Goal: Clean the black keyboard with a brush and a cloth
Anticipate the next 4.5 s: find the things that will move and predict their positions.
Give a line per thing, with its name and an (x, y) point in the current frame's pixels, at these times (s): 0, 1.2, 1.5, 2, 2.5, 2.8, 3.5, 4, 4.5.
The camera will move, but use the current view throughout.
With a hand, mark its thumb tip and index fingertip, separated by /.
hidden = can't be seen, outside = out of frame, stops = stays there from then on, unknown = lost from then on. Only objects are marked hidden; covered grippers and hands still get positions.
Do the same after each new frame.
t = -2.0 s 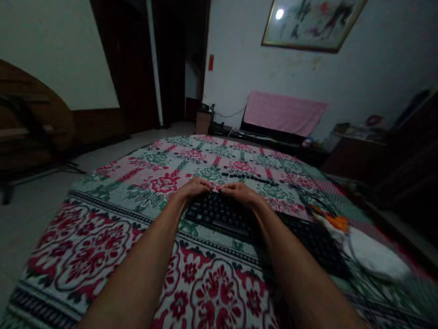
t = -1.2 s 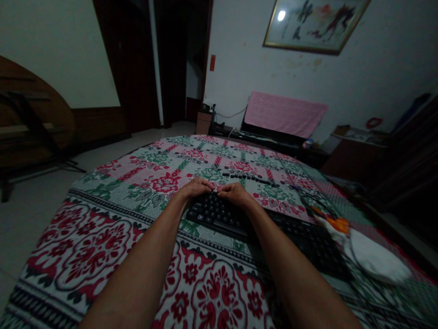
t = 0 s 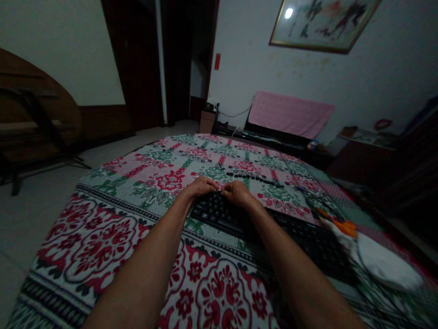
black keycap: hidden hidden hidden (230, 173) (228, 173) (229, 183) (227, 192) stops
right hand: (224, 193)/(223, 196) (223, 192)/(222, 193) (224, 191)/(221, 194) (231, 175)/(230, 170) (230, 174)/(228, 175) (231, 187)/(228, 184) (229, 196)/(229, 197) stops

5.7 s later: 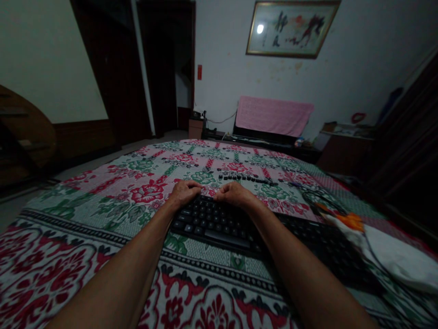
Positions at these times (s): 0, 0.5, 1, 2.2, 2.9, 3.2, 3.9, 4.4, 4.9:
black keycap: hidden hidden (222, 177) (230, 188) (230, 190) (231, 191) (221, 199) stops
left hand: (199, 191)/(202, 189) (200, 190)/(202, 189) (199, 189)/(202, 188) (200, 189)/(202, 188) (199, 190)/(202, 188) (199, 190)/(202, 188) (200, 190)/(202, 189) (206, 190)/(208, 191) (220, 199)/(217, 202)
right hand: (215, 198)/(219, 201) (216, 197)/(220, 202) (225, 179)/(222, 173) (234, 193)/(229, 191) (234, 191)/(230, 192) (235, 192)/(231, 194) (226, 201)/(221, 202) stops

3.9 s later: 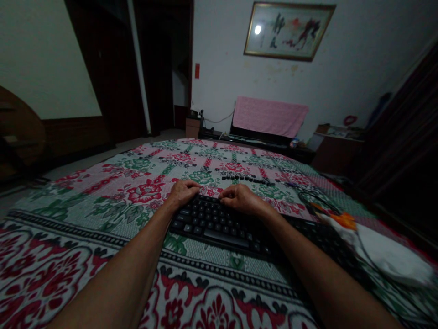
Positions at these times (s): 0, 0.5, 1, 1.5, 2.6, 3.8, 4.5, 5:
black keycap: hidden hidden hidden (225, 178) (236, 189) (231, 202) stops
left hand: (198, 190)/(201, 189) (205, 190)/(207, 191) (219, 199)/(216, 202) (217, 200)/(217, 201) (217, 200)/(217, 201) (218, 199)/(218, 198) (227, 202)/(223, 204) (227, 202)/(223, 203)
right hand: (225, 201)/(219, 202) (224, 202)/(220, 203) (223, 203)/(219, 202) (229, 190)/(224, 190) (238, 191)/(238, 195) (233, 206)/(231, 206) stops

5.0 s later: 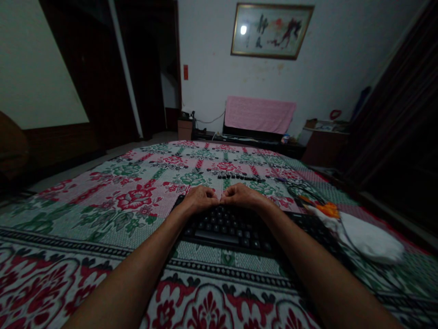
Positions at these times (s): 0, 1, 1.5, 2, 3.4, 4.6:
black keycap: (220, 177) (219, 175) (221, 181) (223, 201) (218, 194) (225, 195)
left hand: (217, 201)/(214, 203) (218, 202)/(216, 203) (218, 202)/(215, 203) (218, 201)/(215, 203) (214, 195)/(216, 195) (222, 194)/(226, 194)
right hand: (223, 202)/(224, 204) (221, 178)/(219, 174) (224, 183)/(221, 184) (229, 203)/(227, 204) (231, 197)/(232, 200) (227, 197)/(227, 200)

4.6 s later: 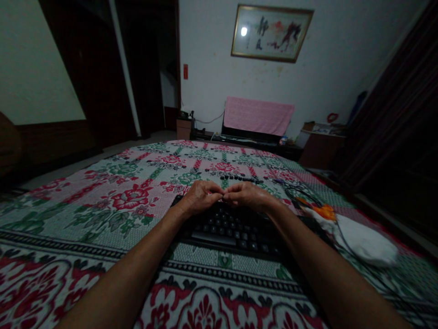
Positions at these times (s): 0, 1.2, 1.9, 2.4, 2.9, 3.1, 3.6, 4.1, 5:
black keycap: (223, 196) (219, 202) stops
left hand: (220, 195)/(224, 195) (215, 202)/(215, 205) stops

